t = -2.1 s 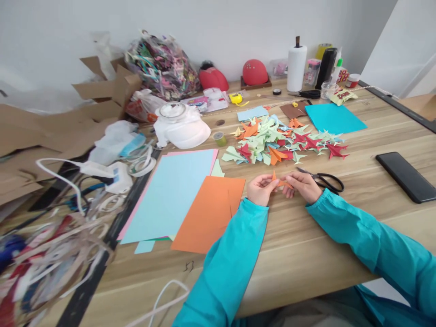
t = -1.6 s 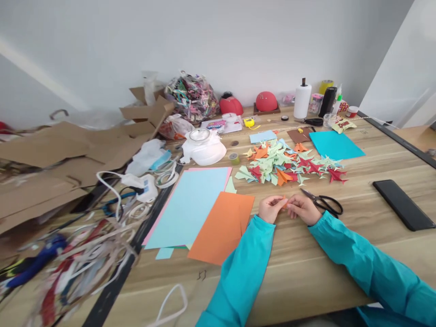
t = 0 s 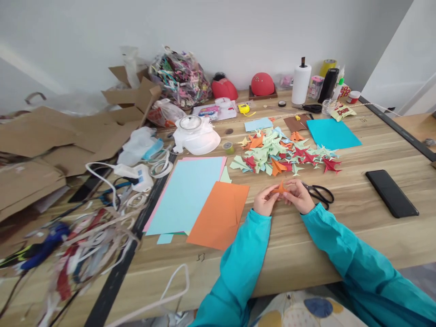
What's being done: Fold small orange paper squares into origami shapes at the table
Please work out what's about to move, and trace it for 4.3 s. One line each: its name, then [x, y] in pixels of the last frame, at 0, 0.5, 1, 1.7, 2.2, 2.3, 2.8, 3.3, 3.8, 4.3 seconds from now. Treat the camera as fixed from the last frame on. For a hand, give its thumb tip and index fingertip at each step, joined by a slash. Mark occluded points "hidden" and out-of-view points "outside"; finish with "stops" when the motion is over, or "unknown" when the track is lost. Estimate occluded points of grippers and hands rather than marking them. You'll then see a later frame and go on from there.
left hand: [281, 194]/[279, 186] [281, 197]/[279, 196] [280, 196]/[278, 195] stops
right hand: [284, 194]/[286, 186] [282, 199]/[282, 190] [281, 198]/[278, 194] [282, 196]/[285, 193] [284, 197]/[285, 192] [284, 196]/[285, 191] [284, 196]/[284, 190] [284, 195]/[286, 194] stops

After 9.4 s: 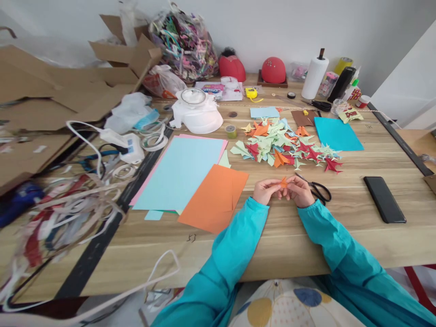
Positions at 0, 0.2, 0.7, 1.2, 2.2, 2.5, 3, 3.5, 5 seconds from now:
left hand: [283, 186]/[282, 182] [284, 186]/[283, 181] [281, 187]/[283, 185] [285, 186]/[280, 181] [283, 187]/[276, 175] [283, 186]/[276, 176] [284, 187]/[275, 174] [285, 187]/[278, 177] [285, 184]/[282, 187]
right hand: [287, 185]/[286, 182] [287, 186]/[287, 183] [287, 187]/[288, 186] [288, 187]/[287, 188] [283, 187]/[283, 189] [283, 188]/[282, 192] stops

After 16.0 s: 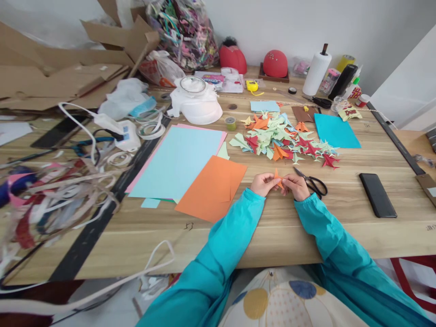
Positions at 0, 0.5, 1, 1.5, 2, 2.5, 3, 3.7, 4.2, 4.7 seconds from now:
left hand: [284, 180]/[280, 181] [284, 180]/[279, 184] [285, 183]/[280, 187] [284, 182]/[281, 186] [286, 184]/[282, 188] [286, 184]/[281, 189] [287, 185]/[281, 191] [283, 180]/[278, 185] [274, 171]/[274, 177] [273, 176]/[273, 174]
right hand: [282, 180]/[282, 185] [282, 179]/[284, 185] [281, 180]/[283, 187] [284, 177]/[286, 186] [280, 181]/[286, 192] [289, 172]/[287, 191] [281, 182]/[285, 192] [284, 177]/[290, 192] [286, 174]/[290, 188] [283, 176]/[285, 187]

